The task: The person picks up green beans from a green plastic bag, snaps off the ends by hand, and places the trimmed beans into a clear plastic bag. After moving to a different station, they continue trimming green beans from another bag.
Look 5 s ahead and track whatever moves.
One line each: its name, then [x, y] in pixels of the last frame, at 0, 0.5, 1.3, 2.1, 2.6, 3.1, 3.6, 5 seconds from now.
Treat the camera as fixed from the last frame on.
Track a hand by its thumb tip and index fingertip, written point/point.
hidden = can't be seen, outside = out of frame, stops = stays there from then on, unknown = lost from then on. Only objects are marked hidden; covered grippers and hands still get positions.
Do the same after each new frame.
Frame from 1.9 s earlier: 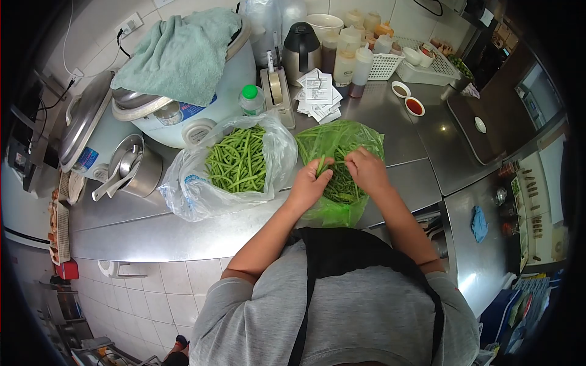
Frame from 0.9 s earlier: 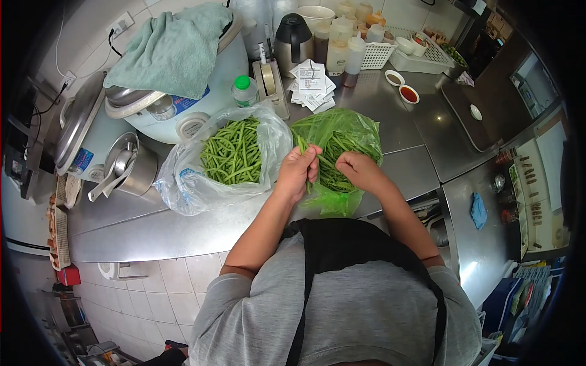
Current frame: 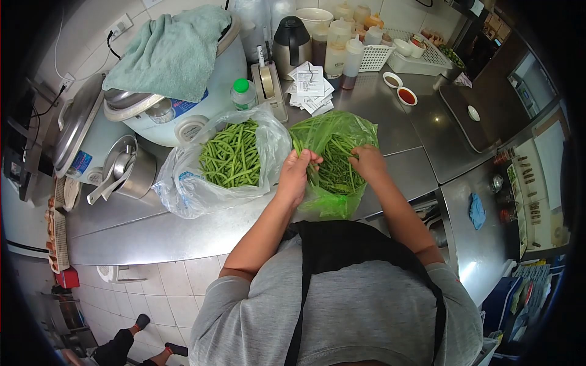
bunch of green beans: [299, 149] [328, 164] [306, 149] [219, 138] hidden hidden hidden hidden
green bean: hidden [343, 164] [326, 162] hidden hidden hidden hidden hidden
green bean: hidden hidden hidden hidden hidden [341, 158] [328, 146] [317, 154]
left hand: [307, 149]/[314, 155] [334, 168]/[336, 159] [311, 150]/[318, 153] [225, 141]/[220, 133] [321, 161]/[320, 149] [333, 167]/[330, 165] [330, 151]/[330, 156] [323, 151]/[319, 162]
right hand: [354, 156]/[355, 155] [354, 164]/[357, 163] [339, 170]/[337, 171] [342, 164]/[341, 159] [347, 160]/[348, 158] [352, 158]/[354, 157] [357, 151]/[353, 161] [355, 187]/[361, 186]

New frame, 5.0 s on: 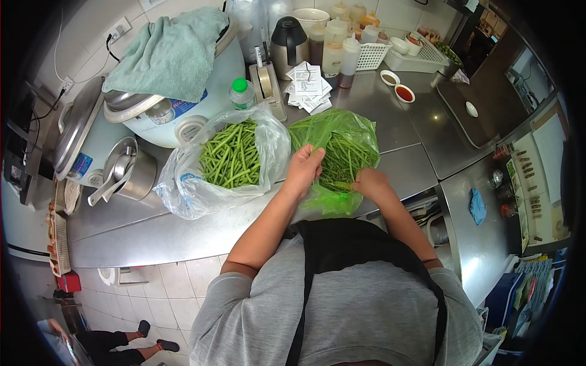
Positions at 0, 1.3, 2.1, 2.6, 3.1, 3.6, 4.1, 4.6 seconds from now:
green bean: [316, 151] [316, 157] [326, 163] [300, 150] [304, 154] [312, 152] [320, 160] [292, 148]
left hand: [322, 147]/[318, 158] [329, 154]/[336, 159] [329, 166]/[328, 168] [312, 148]/[310, 158] [317, 151]/[320, 158] [323, 149]/[329, 152] [333, 160]/[337, 166] [304, 146]/[308, 147]
right hand: [355, 184]/[361, 183] [346, 157]/[348, 160] [338, 158]/[342, 159] [326, 165]/[333, 164] [352, 166]/[354, 165] [334, 174]/[336, 169] [341, 159]/[341, 155] [343, 147]/[339, 152]

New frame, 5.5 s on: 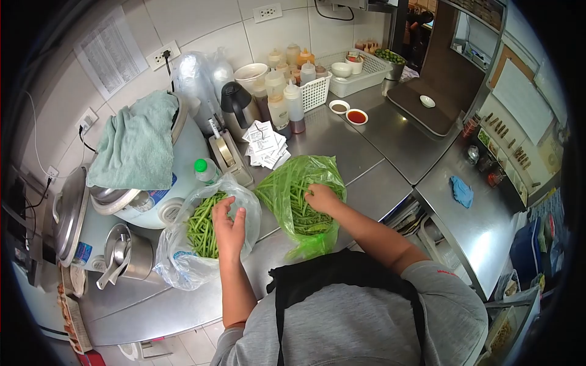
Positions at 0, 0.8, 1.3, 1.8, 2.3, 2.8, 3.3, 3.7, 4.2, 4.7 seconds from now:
green bean: hidden [273, 211] [288, 218] [292, 215] [297, 213] [281, 211] [268, 208] [287, 214] [276, 212] [288, 219]
left hand: [241, 211]/[233, 201] [274, 206]/[282, 198] [291, 220]/[290, 220] [286, 216]/[287, 217] [297, 218]/[298, 218] [282, 212]/[284, 210] [270, 209]/[272, 213] [292, 215]/[296, 216] [286, 211]/[287, 212] [298, 218]/[301, 220]
right hand: [306, 195]/[309, 193] [293, 219]/[290, 221] [297, 211]/[296, 204] [301, 216]/[304, 213] [307, 190]/[307, 199] [297, 224]/[297, 230] [306, 220]/[305, 225] [311, 200]/[311, 205] [312, 197]/[310, 185] [300, 204]/[298, 200]

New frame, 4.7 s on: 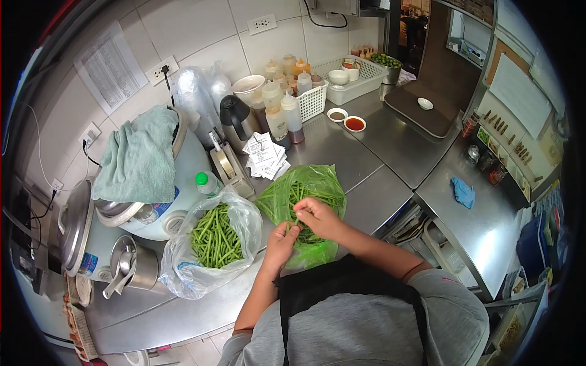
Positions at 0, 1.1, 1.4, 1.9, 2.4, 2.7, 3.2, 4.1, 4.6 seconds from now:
green bean: [287, 229] [287, 229] [285, 225] [263, 224] [275, 225] [266, 223] hidden hidden hidden
green bean: [297, 221] [299, 222] [301, 216] [280, 230] [292, 225] hidden hidden hidden hidden
left hand: [297, 227]/[301, 229] [295, 228]/[298, 233] [292, 224]/[296, 228] [270, 220]/[276, 224] [286, 222]/[287, 226] [275, 224]/[275, 228] [218, 237]/[209, 230] [230, 256]/[213, 249] [246, 269]/[228, 263]
right hand: [298, 214]/[296, 210] [307, 220]/[308, 223] [315, 208]/[314, 215] [303, 221]/[302, 218] [301, 229]/[304, 231] [310, 212]/[311, 211] [357, 209]/[358, 198] [363, 239]/[362, 219] [416, 328]/[418, 322]

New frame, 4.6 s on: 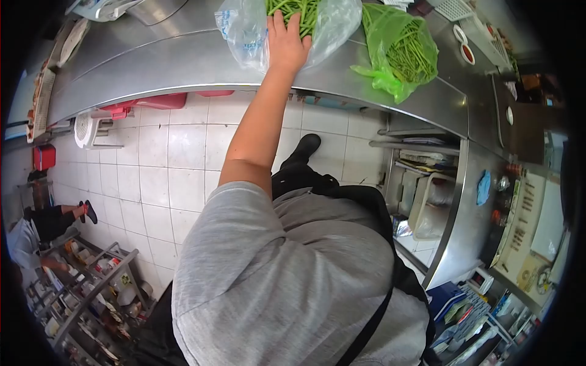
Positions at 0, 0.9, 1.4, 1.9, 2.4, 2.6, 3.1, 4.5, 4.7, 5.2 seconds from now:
left hand: [309, 37]/[298, 15] [328, 46]/[327, 21] [340, 48]/[346, 24] [343, 50]/[349, 32] [340, 55]/[349, 35] [331, 63]/[342, 39] unknown
right hand: [367, 246]/[370, 242] [367, 254]/[370, 251] [371, 202]/[373, 199] [327, 246]/[330, 246] [237, 247]/[242, 248] [216, 242]/[218, 242] [203, 239]/[211, 242] [210, 231]/[217, 233] [214, 234]/[222, 236] [221, 236]/[229, 238]

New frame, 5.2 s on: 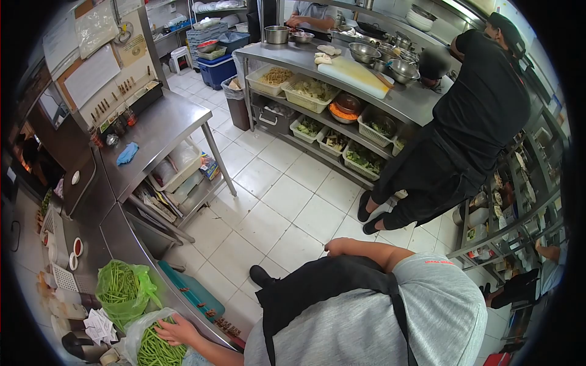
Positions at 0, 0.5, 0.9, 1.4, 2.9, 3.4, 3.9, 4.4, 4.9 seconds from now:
right hand: [330, 257]/[328, 252] [343, 262]/[340, 255] stops

